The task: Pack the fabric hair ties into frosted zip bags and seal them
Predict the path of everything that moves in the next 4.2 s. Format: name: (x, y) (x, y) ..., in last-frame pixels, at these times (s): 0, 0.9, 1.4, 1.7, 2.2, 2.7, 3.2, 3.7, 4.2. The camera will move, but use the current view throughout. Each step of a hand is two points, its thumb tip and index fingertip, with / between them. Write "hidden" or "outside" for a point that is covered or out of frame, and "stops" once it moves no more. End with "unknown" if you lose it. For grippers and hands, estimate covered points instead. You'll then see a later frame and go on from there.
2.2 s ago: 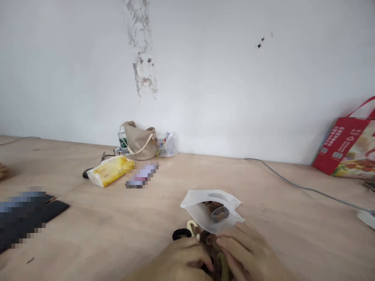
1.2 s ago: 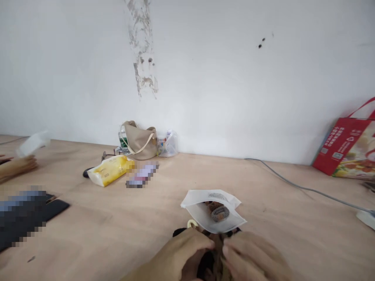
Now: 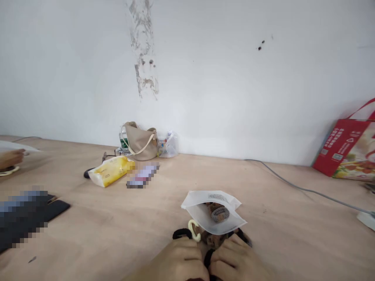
black fabric hair tie: (209, 259) (218, 238) hidden hidden hidden hidden hidden hidden hidden
black fabric hair tie: (182, 234) (182, 234) (192, 228) (192, 229) (191, 229) (196, 228) (201, 254) (204, 249) (199, 206)
cream fabric hair tie: (194, 229) (194, 229) (194, 229) (194, 229) (194, 229) (194, 229) (194, 229) (194, 229) (189, 219)
left hand: outside (213, 280)/outside (200, 265)/(203, 272) (199, 267)/(199, 272) (193, 257)/(196, 257) (184, 241)/(195, 241) (186, 263)/(197, 263) (194, 266)/(192, 266) (180, 228)/(190, 226)
right hand: (205, 275)/(213, 274) (232, 250)/(221, 250) (220, 255)/(214, 267) (216, 262)/(215, 270) (211, 267)/(213, 266) (220, 262)/(222, 267) (213, 265)/(210, 266) (199, 275)/(203, 274) (208, 251)/(211, 260)

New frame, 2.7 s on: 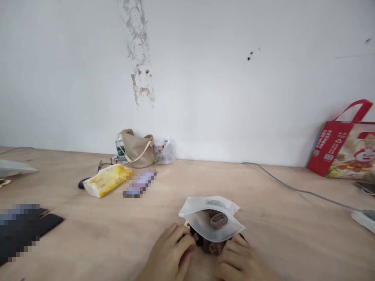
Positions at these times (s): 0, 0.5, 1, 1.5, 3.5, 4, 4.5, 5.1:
black fabric hair tie: (195, 237) (201, 264) (204, 258) (198, 213) hidden hidden hidden hidden
cream fabric hair tie: (187, 226) (187, 226) (187, 226) (187, 227) (215, 221) (221, 224) stops
left hand: (183, 250)/(195, 251) (186, 274)/(197, 274) (194, 277)/(192, 278) (179, 237)/(189, 234) unknown
right hand: (219, 271)/(223, 276) (213, 275)/(210, 276) outside (207, 260)/(211, 269) (227, 234)/(217, 235) (270, 253)/(253, 252) (273, 268)/(266, 269) (229, 231)/(218, 230)

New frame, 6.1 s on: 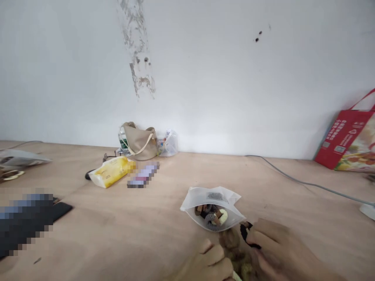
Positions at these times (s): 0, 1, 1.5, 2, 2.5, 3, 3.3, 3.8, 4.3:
frosted zip bag: (212, 208) (214, 199) (217, 182) (219, 189) (220, 201) (223, 208) (224, 207) (219, 211) (218, 212)
cream fabric hair tie: (236, 276) (209, 200) (211, 251) stops
black fabric hair tie: (248, 234) (227, 192) (226, 168) (219, 196) (219, 196) (219, 196) (219, 196) hidden hidden
olive-brown fabric hair tie: hidden (253, 270) (253, 270) (253, 270) (253, 270) (240, 240) (234, 227) (222, 225) (220, 228)
left hand: (239, 275)/outside (198, 200)/(207, 192) (195, 172)/(208, 172) (193, 184)/(206, 176) (194, 200)/(208, 186) (197, 209)/(213, 190) (197, 213)/(214, 191) (199, 218)/(218, 192) (199, 218)/(217, 192)
right hand: (257, 246)/(254, 253) (237, 201)/(224, 201) (243, 171)/(234, 180) (249, 187)/(233, 190) (249, 207)/(239, 206) unknown

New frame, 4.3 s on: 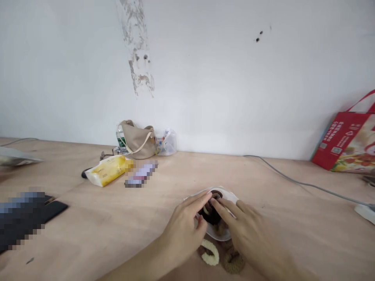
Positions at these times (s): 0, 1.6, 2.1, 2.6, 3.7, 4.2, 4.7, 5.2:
frosted zip bag: (217, 212) (214, 212) (214, 212) (214, 212) (217, 211) (218, 224) (219, 206) (219, 206)
cream fabric hair tie: (210, 252) (210, 252) (210, 252) (229, 264) hidden hidden hidden hidden
olive-brown fabric hair tie: (233, 261) hidden hidden (257, 247) (226, 209) hidden hidden hidden

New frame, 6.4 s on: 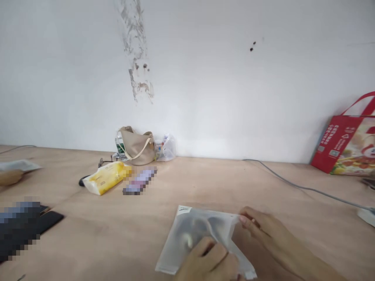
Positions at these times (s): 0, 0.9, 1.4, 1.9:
frosted zip bag: (204, 240) (213, 238) (212, 244) (214, 248)
left hand: (234, 266)/(232, 276) (208, 239)/(216, 214) (218, 254)/(219, 219) (222, 274)/(219, 219)
right hand: (243, 216)/(244, 230) (205, 253)/(206, 217) (212, 268)/(213, 219) (212, 274)/(211, 219)

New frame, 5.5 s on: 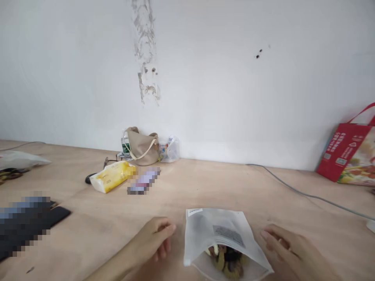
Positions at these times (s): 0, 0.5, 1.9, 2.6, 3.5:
frosted zip bag: (221, 244) (221, 231) (216, 193) (216, 196) (216, 198)
left hand: (183, 224)/(175, 236) (202, 220)/(195, 233) (193, 185)/(192, 188) (198, 192)/(201, 191) (191, 204)/(194, 189)
right hand: (261, 233)/(264, 253) (244, 223)/(248, 238) (242, 189)/(238, 188) (235, 197)/(231, 199) (249, 241)/(243, 231)

